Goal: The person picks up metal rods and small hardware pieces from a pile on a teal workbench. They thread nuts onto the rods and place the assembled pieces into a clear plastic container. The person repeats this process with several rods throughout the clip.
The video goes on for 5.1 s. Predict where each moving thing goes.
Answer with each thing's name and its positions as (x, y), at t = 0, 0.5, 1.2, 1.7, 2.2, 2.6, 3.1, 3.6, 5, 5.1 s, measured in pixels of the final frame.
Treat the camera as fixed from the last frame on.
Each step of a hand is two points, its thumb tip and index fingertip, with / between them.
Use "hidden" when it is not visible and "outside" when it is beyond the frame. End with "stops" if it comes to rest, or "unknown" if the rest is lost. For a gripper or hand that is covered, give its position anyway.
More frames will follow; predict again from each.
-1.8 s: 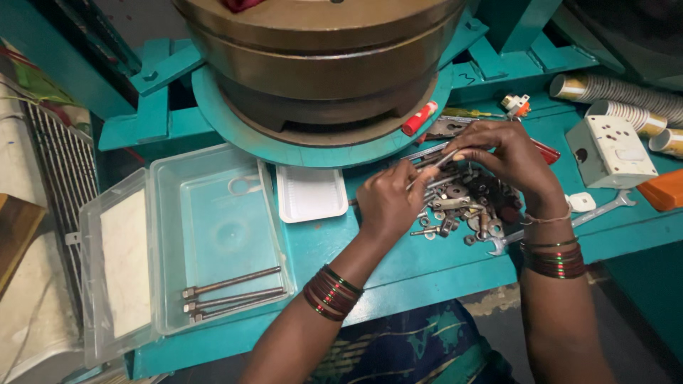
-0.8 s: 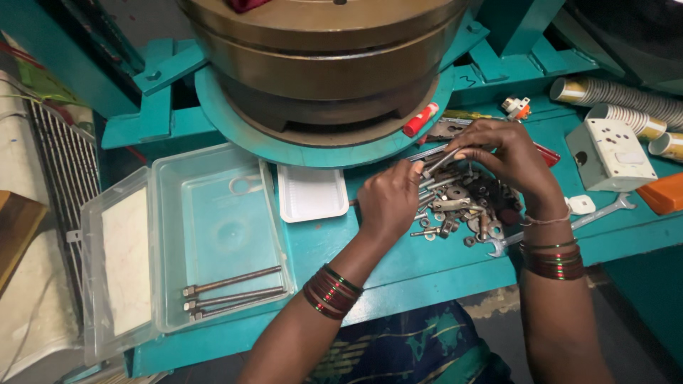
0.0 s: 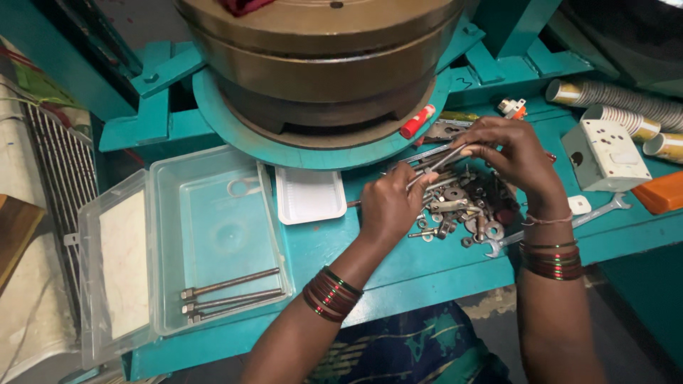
left hand: (427, 172)/(412, 180) (425, 170)/(409, 181) (433, 178)/(408, 188) (435, 178)/(411, 183) (413, 161)/(403, 180) (423, 167)/(408, 181) (420, 167)/(407, 183) (427, 172)/(409, 184) (433, 177)/(408, 186) (427, 169)/(409, 186)
right hand: (466, 155)/(456, 142) (469, 156)/(458, 141) (466, 154)/(458, 141) (467, 155)/(458, 140) (451, 167)/(446, 157) (454, 166)/(450, 151) (457, 163)/(450, 148) (457, 160)/(452, 147) stops

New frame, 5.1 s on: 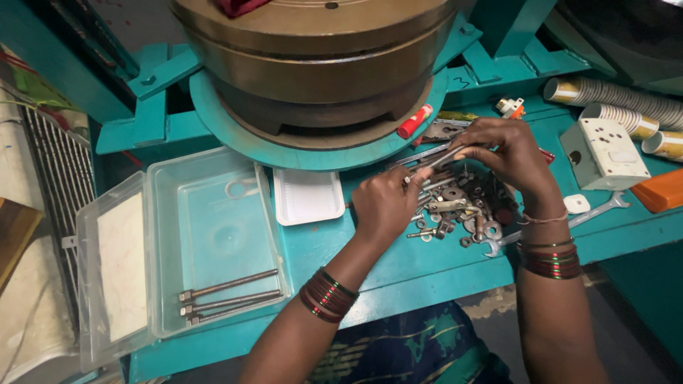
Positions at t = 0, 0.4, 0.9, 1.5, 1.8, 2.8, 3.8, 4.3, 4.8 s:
left hand: (425, 168)/(407, 185) (424, 168)/(405, 185) (419, 166)/(403, 182) (431, 175)/(406, 184) (421, 164)/(407, 182) (422, 167)/(410, 185) (428, 173)/(415, 171) stops

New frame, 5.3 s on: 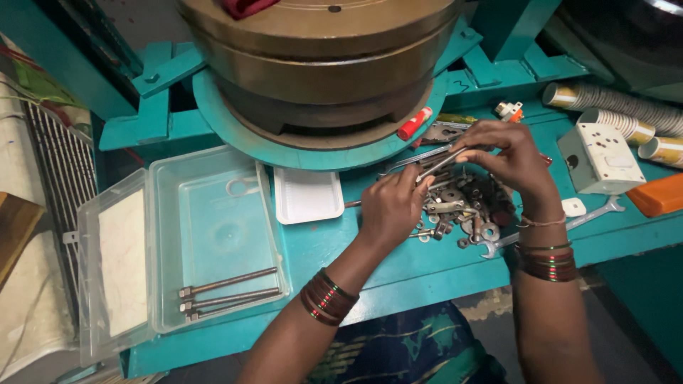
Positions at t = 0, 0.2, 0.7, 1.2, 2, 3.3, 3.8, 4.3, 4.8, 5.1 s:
long steel bolt with nut: (438, 166) (439, 167) (425, 174) (302, 235) (233, 280) stops
long steel bolt: hidden hidden hidden hidden (328, 244) (328, 244) (372, 208) (403, 184) (424, 167) (420, 166)
left hand: (431, 178)/(419, 177) (430, 183)/(431, 165) (416, 201)/(427, 172) (268, 267)/(264, 244) (141, 284)/(149, 268) (141, 272)/(138, 256) (260, 263)/(255, 249) (412, 224)/(402, 217) (409, 184)/(412, 185) (409, 181)/(410, 179)
right hand: (460, 161)/(456, 146) (457, 166)/(452, 152) (441, 181)/(432, 164) (311, 246)/(304, 227) (227, 286)/(219, 283) (222, 278)/(199, 276) (328, 230)/(316, 207) (481, 158)/(472, 141) (466, 161)/(458, 150) (467, 167)/(457, 152)

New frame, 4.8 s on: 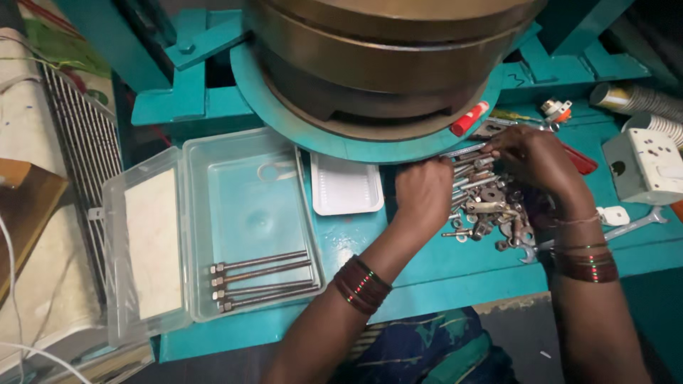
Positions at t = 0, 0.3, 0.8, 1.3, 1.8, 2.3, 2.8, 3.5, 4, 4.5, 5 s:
long steel bolt: (454, 162) (448, 161) (442, 164) (439, 157) (438, 157) (438, 157) (454, 156) (456, 157) (459, 162) (464, 161) (465, 164)
steel hex nut: hidden hidden hidden hidden hidden (462, 219) (529, 131) (503, 145) stops
left hand: (438, 178)/(442, 179) (437, 175)/(438, 173) (442, 170)/(438, 168) (433, 167)/(433, 154) (435, 163)/(431, 164) (434, 165)/(430, 160) (446, 166)/(455, 150) (444, 170)/(454, 151) (447, 173)/(457, 154) (442, 181)/(462, 155) (452, 178)/(464, 157)
right hand: (498, 159)/(491, 147) (499, 165)/(490, 149) (497, 157)/(495, 140) (464, 212)/(454, 203) (472, 230)/(444, 225) (467, 230)/(452, 218) (530, 143)/(529, 124) (507, 154)/(501, 136) (505, 155)/(499, 138) (512, 154)/(508, 139) (512, 144)/(523, 166)

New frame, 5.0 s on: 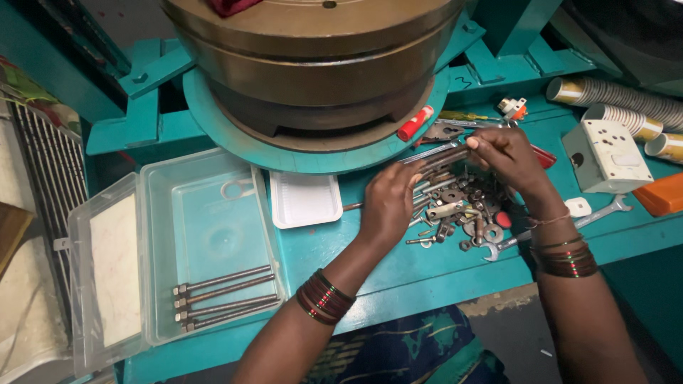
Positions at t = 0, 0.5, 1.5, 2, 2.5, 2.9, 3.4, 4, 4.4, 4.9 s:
steel hex nut: (468, 145) (469, 145) (467, 146) (467, 147) (462, 149) (459, 151) (459, 151) (457, 155) stops
right hand: (471, 142)/(485, 163) (476, 152)/(470, 139) (480, 145)/(474, 139) (476, 149)/(470, 141) (474, 149)/(471, 143) (473, 144)/(474, 165) (470, 147)/(467, 160) (466, 159)/(455, 154) (469, 158)/(461, 144) (466, 158)/(458, 143)

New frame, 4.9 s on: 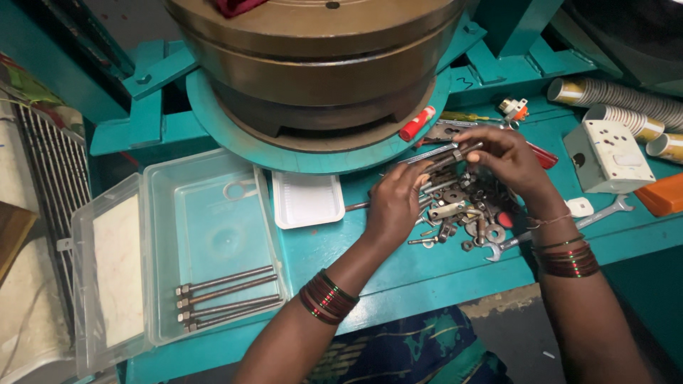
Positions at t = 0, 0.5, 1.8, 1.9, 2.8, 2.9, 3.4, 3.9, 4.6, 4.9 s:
long steel bolt: (438, 164) (437, 165) (436, 167) (436, 169) (443, 171) (442, 169) (441, 170) (440, 171) (429, 179) (430, 178)
steel hex nut: (458, 155) (454, 156) (449, 161) (448, 163) (452, 169) (449, 165) (448, 168) (447, 168) (432, 178) (430, 179)
left hand: (418, 182)/(428, 159) (415, 184)/(426, 159) (417, 181)/(426, 161) (418, 181)/(427, 161) (418, 187)/(430, 163) (418, 187)/(430, 162) (416, 187)/(428, 165) (423, 185)/(430, 165) (435, 188)/(415, 179) (435, 180)/(416, 190)
right hand: (469, 158)/(462, 143) (470, 160)/(461, 143) (468, 161)/(458, 145) (465, 161)/(456, 153) (463, 174)/(453, 163) (461, 172)/(452, 167) (460, 176)/(454, 166) (463, 168)/(456, 168) (453, 179)/(445, 171) (455, 175)/(446, 170)

